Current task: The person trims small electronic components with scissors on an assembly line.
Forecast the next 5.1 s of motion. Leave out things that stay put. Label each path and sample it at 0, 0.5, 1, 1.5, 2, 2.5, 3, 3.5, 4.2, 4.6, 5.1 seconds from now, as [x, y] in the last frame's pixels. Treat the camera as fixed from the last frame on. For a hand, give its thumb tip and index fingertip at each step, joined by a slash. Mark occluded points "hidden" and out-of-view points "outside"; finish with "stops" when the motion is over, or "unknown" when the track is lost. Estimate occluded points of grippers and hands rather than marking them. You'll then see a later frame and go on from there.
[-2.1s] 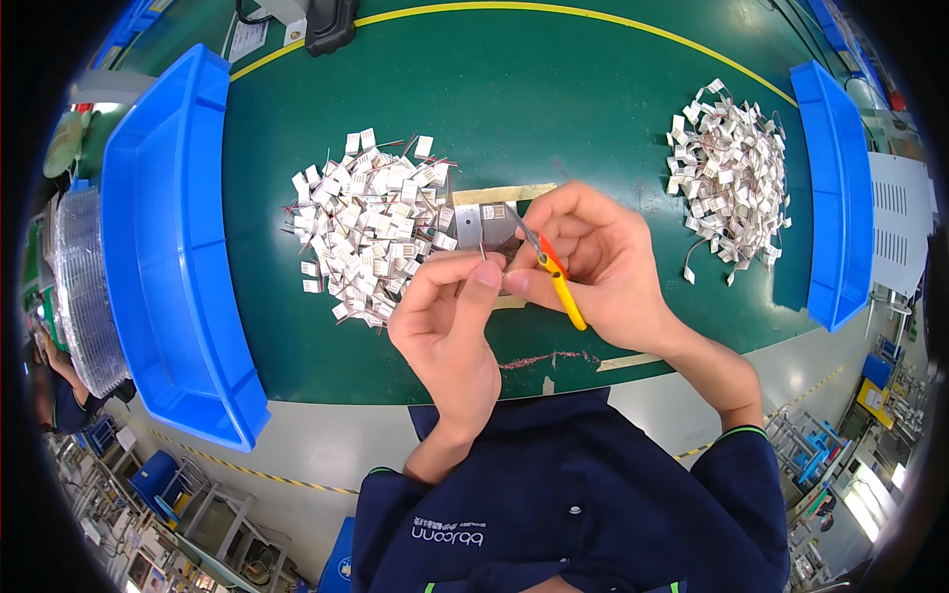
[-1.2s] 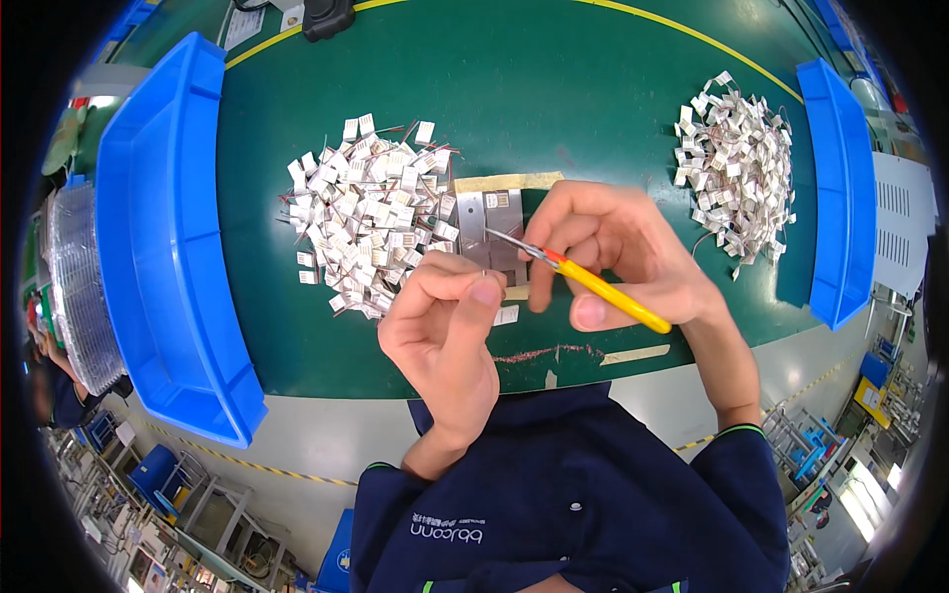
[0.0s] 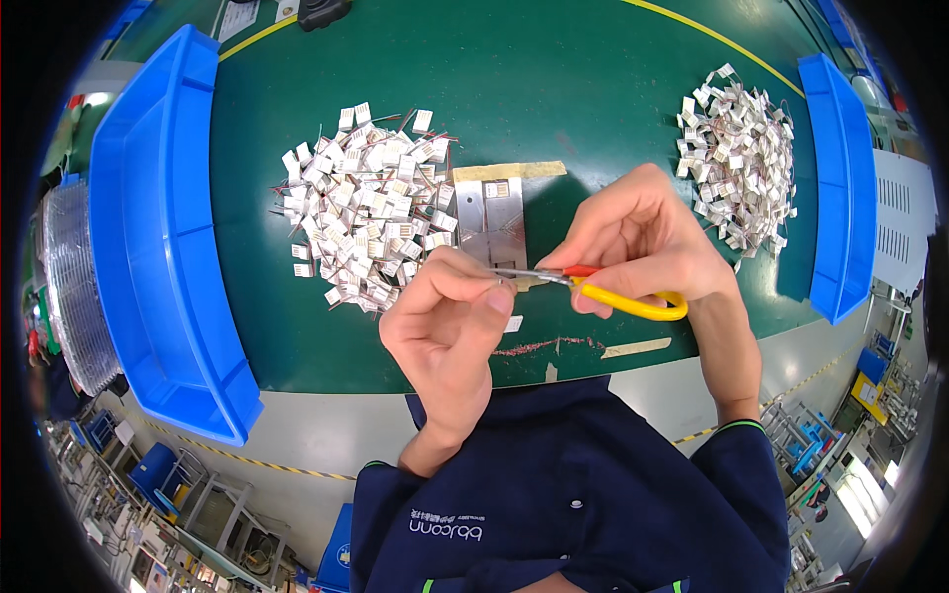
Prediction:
yellow and red scissors: [587, 286] [591, 229] [566, 200] [578, 195] [563, 222] [569, 225] [555, 249] [593, 267] [592, 286] [592, 287] [590, 278]
white wired connector: [497, 190] [497, 190] [497, 190] [540, 231] [512, 237] [520, 236] [514, 261] [513, 301] [513, 314] stops
left hand: [505, 290]/[494, 300] [447, 231]/[419, 209] [468, 240]/[468, 234] [497, 268]/[484, 236] [497, 249]/[483, 226] [500, 243]/[493, 225] [491, 250]/[486, 234] [491, 269]/[488, 271] [501, 281]/[494, 291] stops
right hand: [592, 290]/[554, 270] [580, 229]/[555, 218] [555, 203]/[548, 173] [551, 222]/[537, 186] [526, 250]/[527, 188] [529, 250]/[541, 191] [518, 277]/[529, 206] [579, 276]/[550, 238] [592, 289]/[556, 271] [592, 289]/[558, 269] [591, 282]/[559, 260]

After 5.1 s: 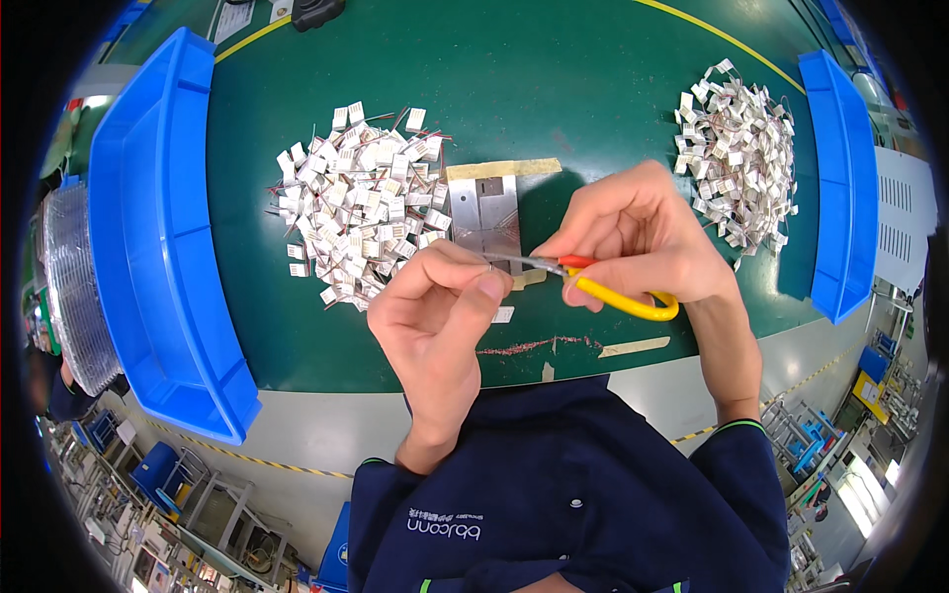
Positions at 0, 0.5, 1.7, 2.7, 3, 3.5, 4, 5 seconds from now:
yellow and red scissors: [584, 279] [583, 281] [822, 189] [643, 241] [572, 220] [528, 170] [511, 161] [587, 231]
white wired connector: hidden hidden hidden [581, 265] [517, 232] [504, 268] stops
left hand: [491, 277]/[486, 286] [379, 260]/[375, 258] [420, 251]/[411, 239] [564, 284]/[557, 264] [507, 257]/[498, 257] [476, 233]/[473, 230] [475, 238]/[470, 239] [480, 257]/[467, 278]
right hand: [586, 282]/[553, 260] [575, 280]/[578, 233] [805, 171]/[826, 143] [603, 257]/[609, 199] [537, 231]/[541, 185] [516, 182]/[510, 143] [503, 176]/[495, 133] [568, 225]/[550, 219]

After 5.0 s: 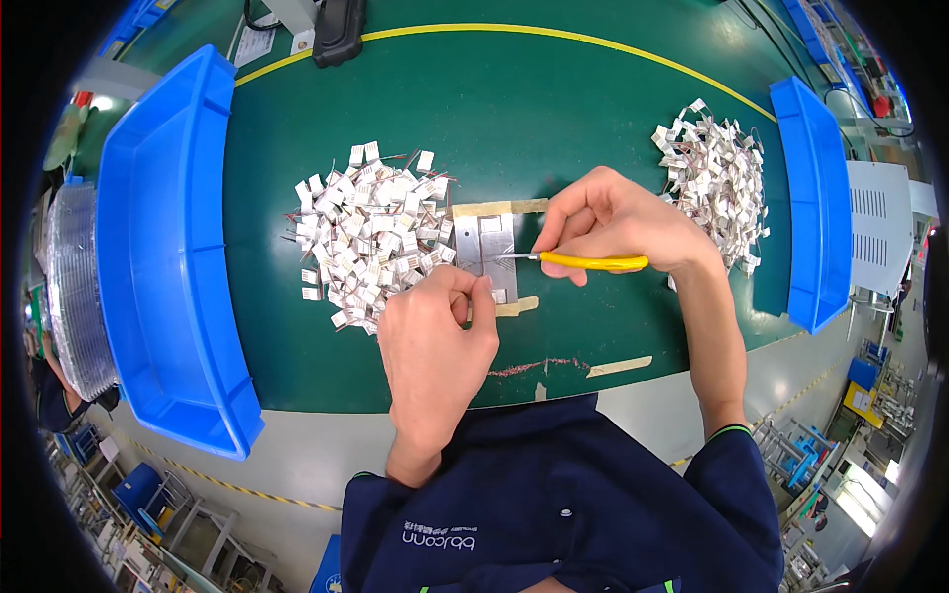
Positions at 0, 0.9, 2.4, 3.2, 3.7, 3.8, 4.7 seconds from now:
yellow and red scissors: [575, 261] [559, 268] [541, 272] [586, 300] [581, 304] [580, 305] [669, 184]
white wired connector: [498, 295] [501, 296] [502, 281] [510, 320] [509, 324] [509, 323] [378, 328]
left hand: [480, 286]/[468, 305] [480, 289]/[469, 302] [486, 269]/[484, 261] [494, 293]/[489, 297] [497, 295]/[493, 299] [497, 295]/[493, 299] [401, 299]/[395, 298]
right hand: [558, 256]/[543, 251] [543, 268]/[531, 263] [511, 288]/[520, 231] [571, 293]/[547, 281] [568, 300]/[546, 289] [567, 300]/[546, 289] [647, 187]/[660, 150]

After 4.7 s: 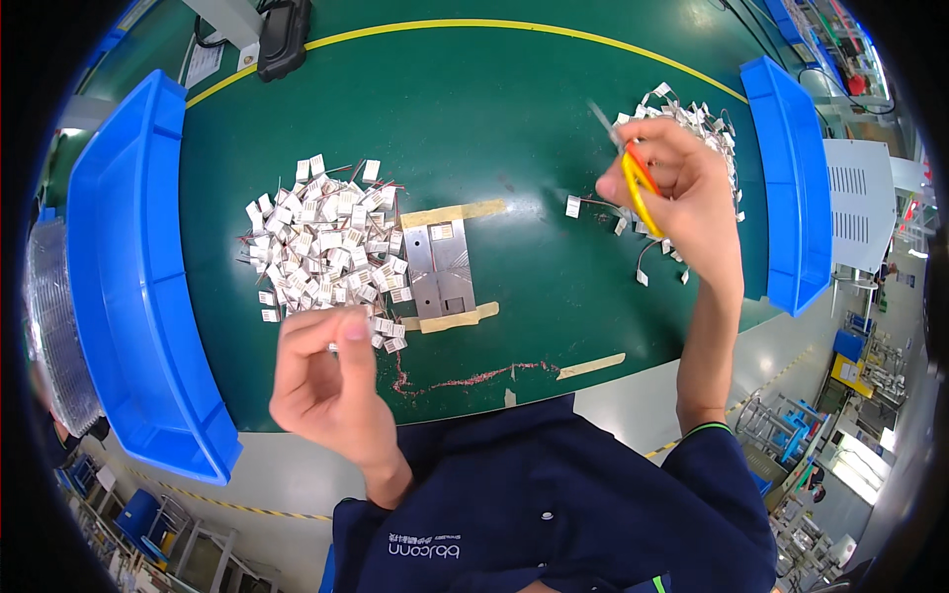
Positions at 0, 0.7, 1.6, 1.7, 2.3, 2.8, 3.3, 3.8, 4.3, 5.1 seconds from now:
yellow and red scissors: [633, 173] [659, 202] [548, 208] [550, 197] [504, 241] [518, 256] [516, 257] [518, 267] [512, 287] [558, 296]
white wired connector: [440, 231] [440, 231] [440, 231] [440, 231] [471, 252] [491, 284] [475, 274] [478, 277] [471, 300] [476, 338]
white wired connector: hidden hidden [515, 225] [520, 213] [526, 204] [530, 197] stops
left hand: [354, 317]/[348, 317] [371, 285]/[341, 266] [445, 287]/[429, 274] [437, 281]/[422, 268] [432, 295]/[427, 283] [461, 305]/[453, 279] [461, 287]/[448, 267] [461, 284]/[453, 273] [451, 288]/[449, 285] [450, 314]/[455, 326]
right hand: [609, 178]/[621, 139] [634, 188]/[643, 148] [533, 225]/[528, 184] [542, 211]/[537, 170] [493, 240]/[489, 205] [493, 271]/[475, 235] [487, 281]/[491, 221] [485, 286]/[500, 224] [485, 312]/[493, 246] [532, 310]/[517, 282]

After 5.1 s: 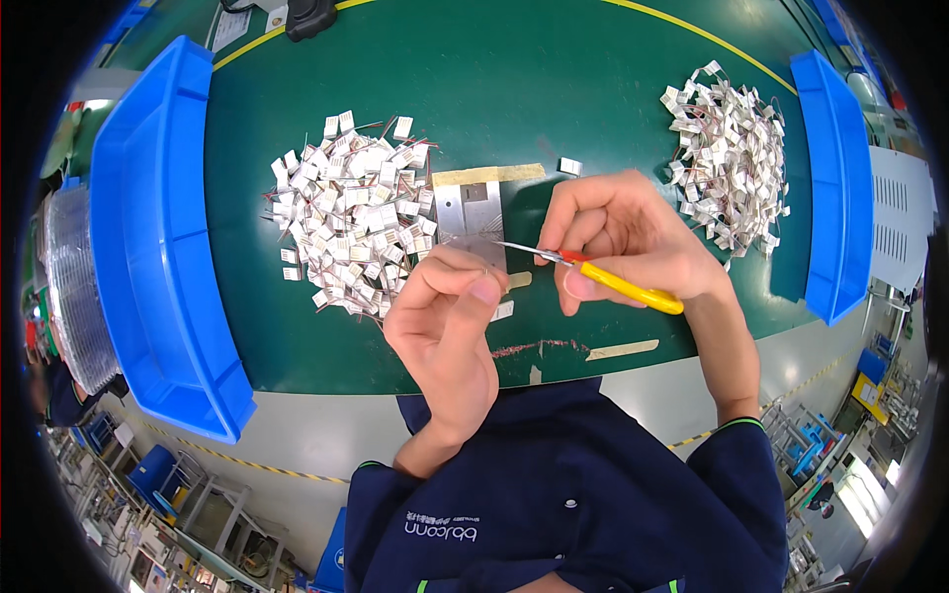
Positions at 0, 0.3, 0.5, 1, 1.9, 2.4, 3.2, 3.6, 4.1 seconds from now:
yellow and red scissors: [593, 273] [592, 289] [590, 289] [585, 289] [596, 157] [597, 169] [608, 152] [550, 238] [511, 188]
white wired connector: hidden hidden hidden [551, 232] [559, 235] [583, 210] [572, 179] [511, 262] [492, 273]
white wired connector: [569, 166] [569, 166] [569, 166] [569, 166] [566, 168] [543, 164] hidden hidden [478, 198]
left hand: [477, 282]/[481, 295] [489, 283]/[489, 294] [499, 284]/[489, 295] [500, 282]/[490, 293] [322, 271]/[327, 272] [457, 284]/[430, 258] [540, 284]/[531, 256] [504, 282]/[496, 274] [466, 249]/[461, 236]
right hand: [565, 284]/[551, 254] [577, 287]/[552, 274] [583, 291]/[546, 276] [580, 291]/[548, 272] [583, 173]/[590, 124] [579, 180]/[577, 123] [587, 166]/[592, 97] [541, 253]/[523, 194] [503, 192]/[493, 151]

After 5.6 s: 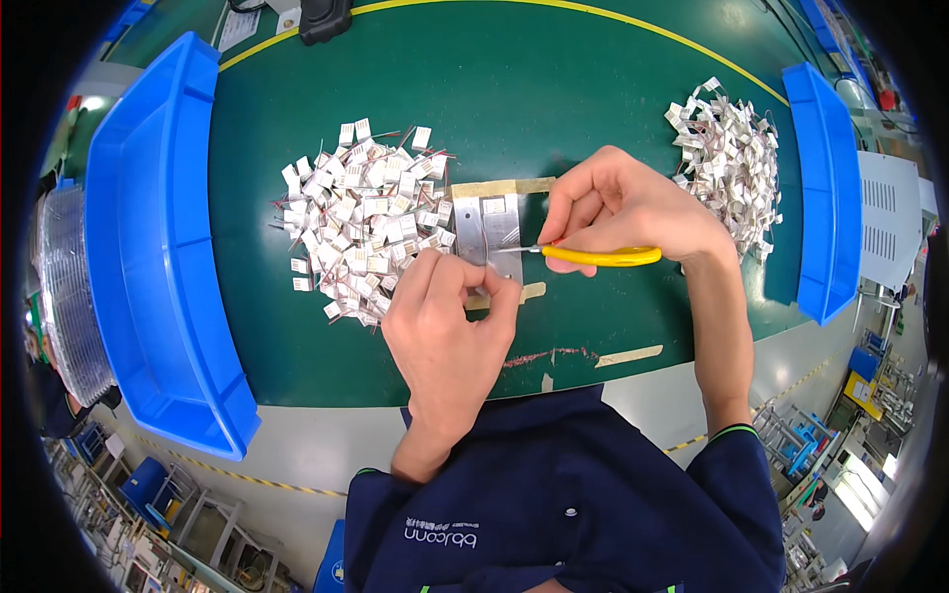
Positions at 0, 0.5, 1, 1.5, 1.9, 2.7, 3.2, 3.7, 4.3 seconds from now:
yellow and red scissors: [581, 255] [564, 255] [565, 254] [539, 248] [548, 248] [541, 274] [539, 282] [577, 296] [580, 302]
white wired connector: hidden hidden [497, 280] [495, 276] [502, 251] [508, 289] [504, 303] [505, 323] [507, 328]
left hand: [482, 279]/[473, 290] [486, 276]/[474, 292] [491, 270]/[478, 268] [479, 263]/[473, 253] [490, 262]/[488, 246] [487, 265]/[492, 258] [490, 270]/[495, 276] [492, 291]/[484, 298] [496, 293]/[487, 305]
right hand: [567, 250]/[555, 249] [543, 250]/[536, 249] [547, 246]/[541, 243] [511, 282]/[514, 215] [518, 264]/[530, 198] [520, 279]/[519, 230] [524, 295]/[510, 246] [564, 297]/[535, 273] [563, 299]/[544, 282]

